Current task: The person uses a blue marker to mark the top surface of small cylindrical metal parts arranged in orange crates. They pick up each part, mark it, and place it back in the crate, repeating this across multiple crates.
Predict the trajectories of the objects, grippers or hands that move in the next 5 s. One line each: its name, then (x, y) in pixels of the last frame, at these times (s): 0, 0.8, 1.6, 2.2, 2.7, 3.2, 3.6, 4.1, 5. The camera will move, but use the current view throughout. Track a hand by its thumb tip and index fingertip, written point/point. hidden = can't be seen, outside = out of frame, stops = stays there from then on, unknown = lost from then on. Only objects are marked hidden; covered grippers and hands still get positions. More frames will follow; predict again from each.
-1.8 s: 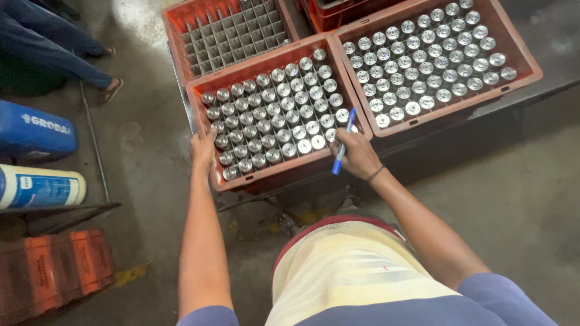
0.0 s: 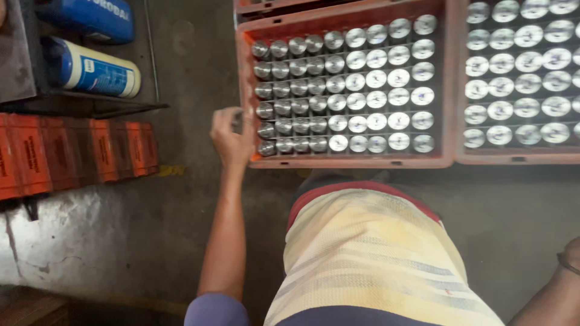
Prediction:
blue marker: hidden (340, 176) (359, 175) (372, 169) (342, 176) (352, 169) (364, 167) (351, 169) (373, 169)
metal cylinder: (266, 149) (301, 133) (267, 136) hidden hidden hidden hidden hidden hidden
metal cylinder: hidden hidden hidden (268, 124) (300, 133) (280, 124) hidden hidden hidden
metal cylinder: hidden hidden hidden hidden hidden hidden hidden (314, 124) (298, 127)
left hand: (249, 111)/(241, 108) (293, 122)/(304, 112) (274, 137)/(264, 122) (275, 125)/(271, 109) (287, 111)/(306, 113) (289, 131)/(275, 114) (304, 133)/(290, 122) (307, 110)/(327, 113) (319, 135)/(307, 116)
right hand: (569, 202)/(565, 201) (321, 172)/(316, 158) (339, 164)/(336, 149) (347, 157)/(347, 145) (320, 173)/(315, 160) (334, 162)/(331, 146) (347, 158)/(345, 142) (331, 168)/(330, 152) (357, 159)/(356, 143)

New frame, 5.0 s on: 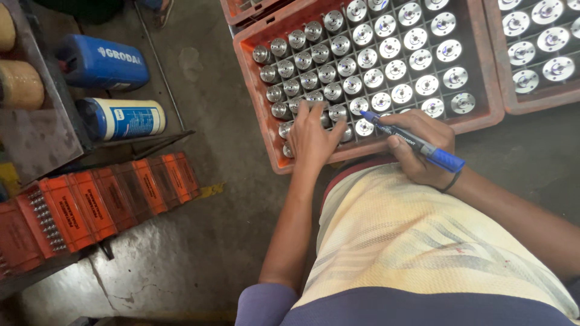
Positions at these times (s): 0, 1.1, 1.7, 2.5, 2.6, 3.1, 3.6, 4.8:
blue marker: (412, 142) (395, 164) (442, 138) (412, 158) (422, 157) (458, 137) (421, 164) (471, 137)
metal cylinder: hidden hidden (345, 109) (363, 108) (356, 100) hidden hidden hidden
metal cylinder: hidden hidden hidden hidden hidden (367, 100) (379, 101) hidden
left hand: (342, 120)/(325, 104) (339, 99)/(347, 93) (356, 114)/(341, 98) (357, 90)/(364, 87) (358, 92)/(354, 90) (377, 108)/(360, 87) (368, 77)/(392, 87) (405, 101)/(380, 86)
right hand: (391, 136)/(386, 119) (379, 155)/(372, 141) (417, 130)/(412, 114) (395, 148)/(391, 133) (397, 150)/(394, 134) (436, 128)/(434, 112) (406, 154)/(402, 138) (448, 126)/(447, 111)

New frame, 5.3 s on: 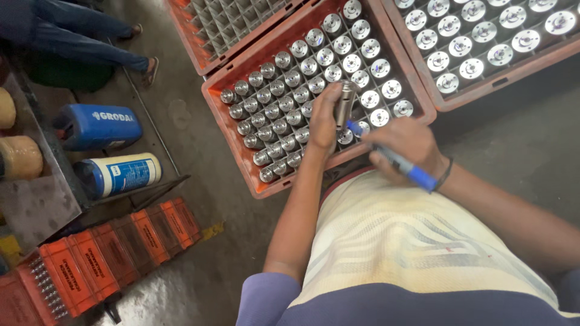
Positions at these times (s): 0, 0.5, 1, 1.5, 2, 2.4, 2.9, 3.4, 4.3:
blue marker: (391, 156) (403, 146) (418, 139) (423, 135) (396, 161) (393, 164) (422, 144) (419, 144) (400, 151)
metal cylinder: hidden hidden hidden hidden (348, 114) (348, 118) (356, 127) hidden hidden
left hand: (336, 88)/(355, 89) (342, 99)/(347, 92) (355, 113)/(344, 98) (372, 136)/(346, 132) (341, 97)/(354, 92) (350, 103)/(346, 96) (340, 119)/(345, 110) (336, 128)/(328, 117) (342, 122)/(334, 116)
right hand: (373, 150)/(370, 137) (378, 148)/(375, 134) (398, 131)/(395, 118) (403, 128)/(399, 114) (380, 152)/(376, 138) (380, 154)/(376, 139) (402, 137)/(398, 123) (393, 139)/(389, 126) (380, 147)/(375, 133)

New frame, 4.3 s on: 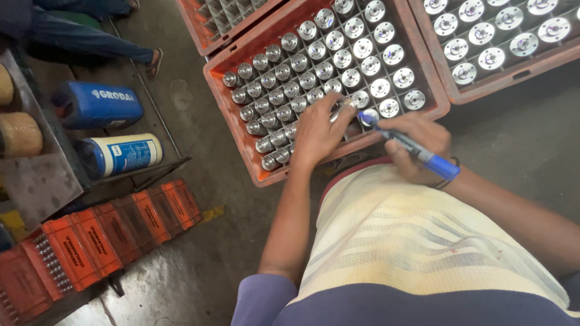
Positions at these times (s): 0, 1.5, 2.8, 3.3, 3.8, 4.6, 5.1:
blue marker: (408, 145) (391, 148) (361, 166) (371, 145) (347, 158) (352, 152) (334, 177)
metal cylinder: hidden hidden hidden hidden (302, 128) (300, 151) hidden
left hand: (348, 111)/(340, 105) (326, 120)/(324, 117) (304, 112)/(314, 107) (304, 149)/(287, 148) (286, 113)/(307, 108) (276, 145)/(273, 135) (250, 134)/(268, 121)
right hand: (387, 140)/(382, 126) (369, 146)/(365, 131) (345, 160)/(339, 147) (352, 142)/(346, 128) (329, 159)/(321, 147) (334, 152)/(328, 138) (322, 173)/(311, 162)

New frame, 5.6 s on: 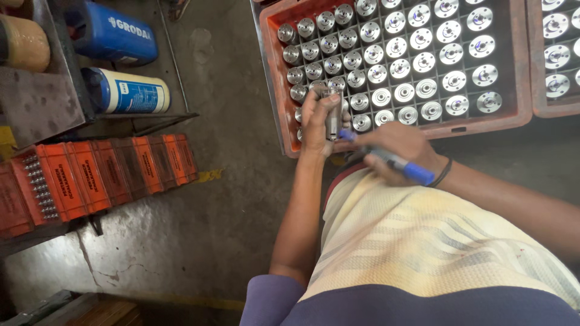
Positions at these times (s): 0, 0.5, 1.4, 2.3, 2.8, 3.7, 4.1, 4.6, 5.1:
blue marker: (386, 157) (394, 142) (375, 169) (401, 140) (409, 139) (391, 144) (394, 141) (401, 136) (383, 156)
metal cylinder: (333, 114) (327, 126) hidden hidden hidden hidden hidden hidden hidden
metal cylinder: hidden (300, 120) (329, 117) (329, 119) hidden hidden hidden hidden hidden
metal cylinder: hidden hidden hidden hidden hidden (333, 109) (294, 98) hidden hidden
left hand: (334, 95)/(334, 89) (303, 121)/(301, 118) (310, 105)/(325, 97) (339, 133)/(332, 102) (306, 103)/(287, 90) (328, 97)/(331, 90) (298, 102)/(286, 86) (310, 91)/(291, 81) (285, 82)/(305, 75)
right hand: (367, 155)/(360, 141) (377, 138)/(370, 123) (359, 159)/(352, 146) (381, 137)/(375, 122) (389, 135)/(384, 119) (368, 148)/(359, 135) (376, 137)/(370, 123) (383, 131)/(377, 116) (369, 150)/(361, 134)

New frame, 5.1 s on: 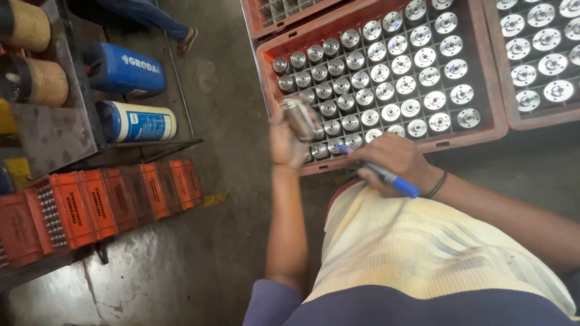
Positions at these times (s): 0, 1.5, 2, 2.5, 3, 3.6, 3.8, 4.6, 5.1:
blue marker: (378, 170) (380, 170) (392, 160) (405, 148) (415, 147) (395, 154) (393, 162) (424, 140) (410, 150)
metal cylinder: hidden (320, 112) (343, 120) (325, 113) hidden hidden hidden hidden hidden
left hand: (284, 107)/(302, 100) (310, 101)/(327, 95) (342, 107)/(342, 100) (340, 115)/(325, 100) (346, 110)/(326, 101) (342, 95)/(354, 88) (342, 97)/(354, 92) (367, 109)/(348, 95) (354, 88)/(372, 91)
right hand: (364, 165)/(355, 151) (368, 164)/(361, 151) (373, 160)/(367, 147) (388, 144)/(383, 130) (397, 141)/(393, 126) (377, 152)/(373, 139) (377, 158)/(372, 143) (406, 134)/(403, 119) (390, 149)/(388, 133)

